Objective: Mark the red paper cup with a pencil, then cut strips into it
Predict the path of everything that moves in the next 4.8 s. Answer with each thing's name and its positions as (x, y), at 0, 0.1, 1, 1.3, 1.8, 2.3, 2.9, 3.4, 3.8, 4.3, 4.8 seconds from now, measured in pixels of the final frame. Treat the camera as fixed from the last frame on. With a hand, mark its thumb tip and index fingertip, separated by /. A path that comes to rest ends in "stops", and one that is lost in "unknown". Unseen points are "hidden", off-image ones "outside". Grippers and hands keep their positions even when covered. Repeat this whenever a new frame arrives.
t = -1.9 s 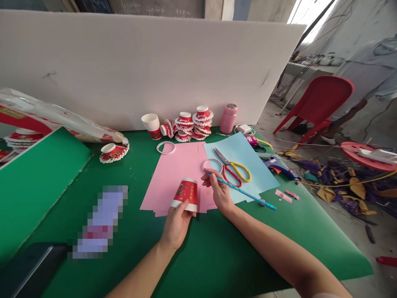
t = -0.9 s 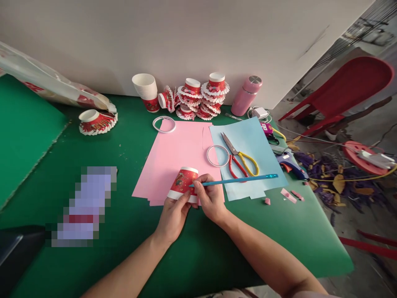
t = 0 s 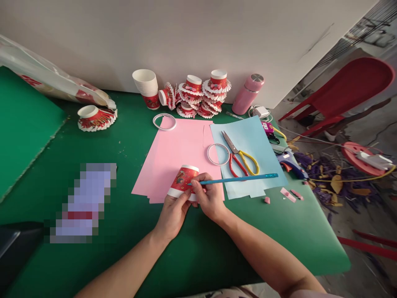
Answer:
blue pencil: (233, 180) (232, 180) (234, 176) (232, 178) (233, 176) (234, 176) (234, 176) (233, 174) (235, 211) (221, 211) (254, 195)
left hand: (192, 186)/(193, 185) (193, 186)/(193, 186) (192, 187)/(192, 190) (193, 188)/(193, 188) (193, 187)/(192, 187) (192, 187)/(193, 185) (192, 187)/(192, 186) (191, 187)/(191, 186) (188, 185)/(187, 174) (195, 192)/(194, 184) (193, 188)/(190, 184)
right hand: (193, 180)/(193, 185) (192, 180)/(193, 184) (194, 179)/(195, 185) (192, 179)/(194, 185) (193, 178)/(195, 185) (194, 179)/(197, 186) (194, 178)/(197, 185) (194, 178)/(197, 185) (213, 170)/(208, 162) (199, 174)/(199, 164) (217, 171)/(204, 167)

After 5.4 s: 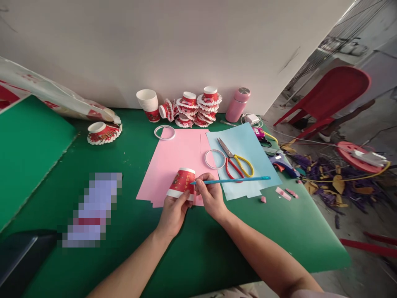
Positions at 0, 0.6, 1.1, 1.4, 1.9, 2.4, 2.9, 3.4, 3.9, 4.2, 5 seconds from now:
right hand: (197, 179)/(198, 184) (193, 181)/(195, 186) (190, 180)/(193, 186) (189, 182)/(192, 186) (192, 181)/(195, 187) (190, 181)/(192, 186) (190, 181)/(193, 186) (190, 181)/(194, 186) (192, 181)/(195, 187) (190, 182)/(193, 186) (189, 182)/(192, 186)

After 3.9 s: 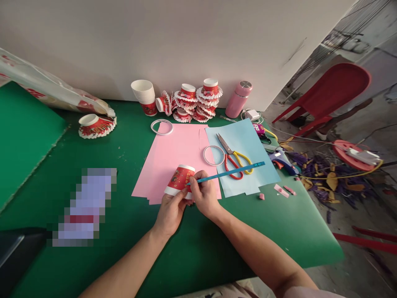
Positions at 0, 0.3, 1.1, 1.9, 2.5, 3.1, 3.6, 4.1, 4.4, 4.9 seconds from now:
left hand: (189, 187)/(189, 186) (190, 186)/(189, 183) (190, 187)/(189, 182) (186, 184)/(187, 180) stops
right hand: (190, 178)/(194, 183) (188, 178)/(191, 183) (187, 179)/(190, 183) (198, 173)/(196, 177) (192, 178)/(193, 183) stops

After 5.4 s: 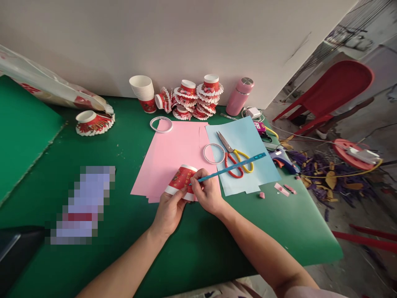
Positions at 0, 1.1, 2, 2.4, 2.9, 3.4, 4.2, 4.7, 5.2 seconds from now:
blue pencil: (228, 170) (223, 206) (244, 186) (229, 174) (224, 172) stops
left hand: (188, 184)/(188, 178) (182, 184)/(184, 170) (189, 185)/(187, 183) (186, 183)/(187, 180) (187, 183)/(189, 178) (188, 184)/(189, 182) stops
right hand: (192, 179)/(195, 184) (208, 169)/(204, 162) (212, 168)/(198, 166) (193, 174)/(189, 178) (189, 174)/(190, 180) stops

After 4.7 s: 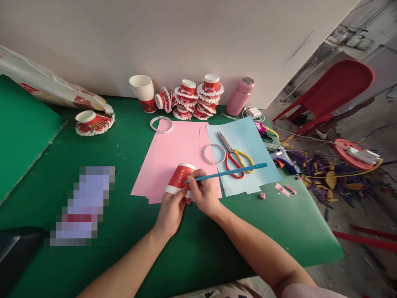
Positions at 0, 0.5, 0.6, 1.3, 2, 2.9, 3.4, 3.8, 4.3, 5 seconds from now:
blue pencil: (226, 173) (225, 173) (226, 172) (224, 172) (222, 172) (224, 170) (228, 169) (232, 181) (229, 173) (227, 174)
right hand: (187, 176)/(191, 182) (186, 176)/(191, 181) (188, 176)/(192, 182) (186, 176)/(190, 182) (186, 176)/(190, 182) (188, 176)/(191, 181) (202, 167)/(200, 174) (195, 175)/(194, 179) (193, 174)/(195, 180) (189, 176)/(193, 182)

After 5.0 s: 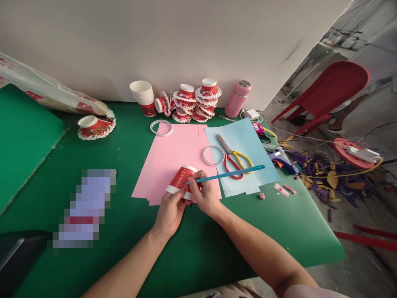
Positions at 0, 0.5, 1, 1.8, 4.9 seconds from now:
blue pencil: (225, 175) (227, 173) (225, 173) (225, 172) (210, 204)
left hand: (186, 185)/(188, 183) (187, 186)/(187, 187) (188, 186)/(188, 185) (188, 186)/(188, 185) (181, 183)/(185, 174)
right hand: (188, 177)/(192, 183) (191, 178)/(194, 183) (189, 178)/(193, 184) (189, 178)/(193, 183) (192, 172)/(195, 166)

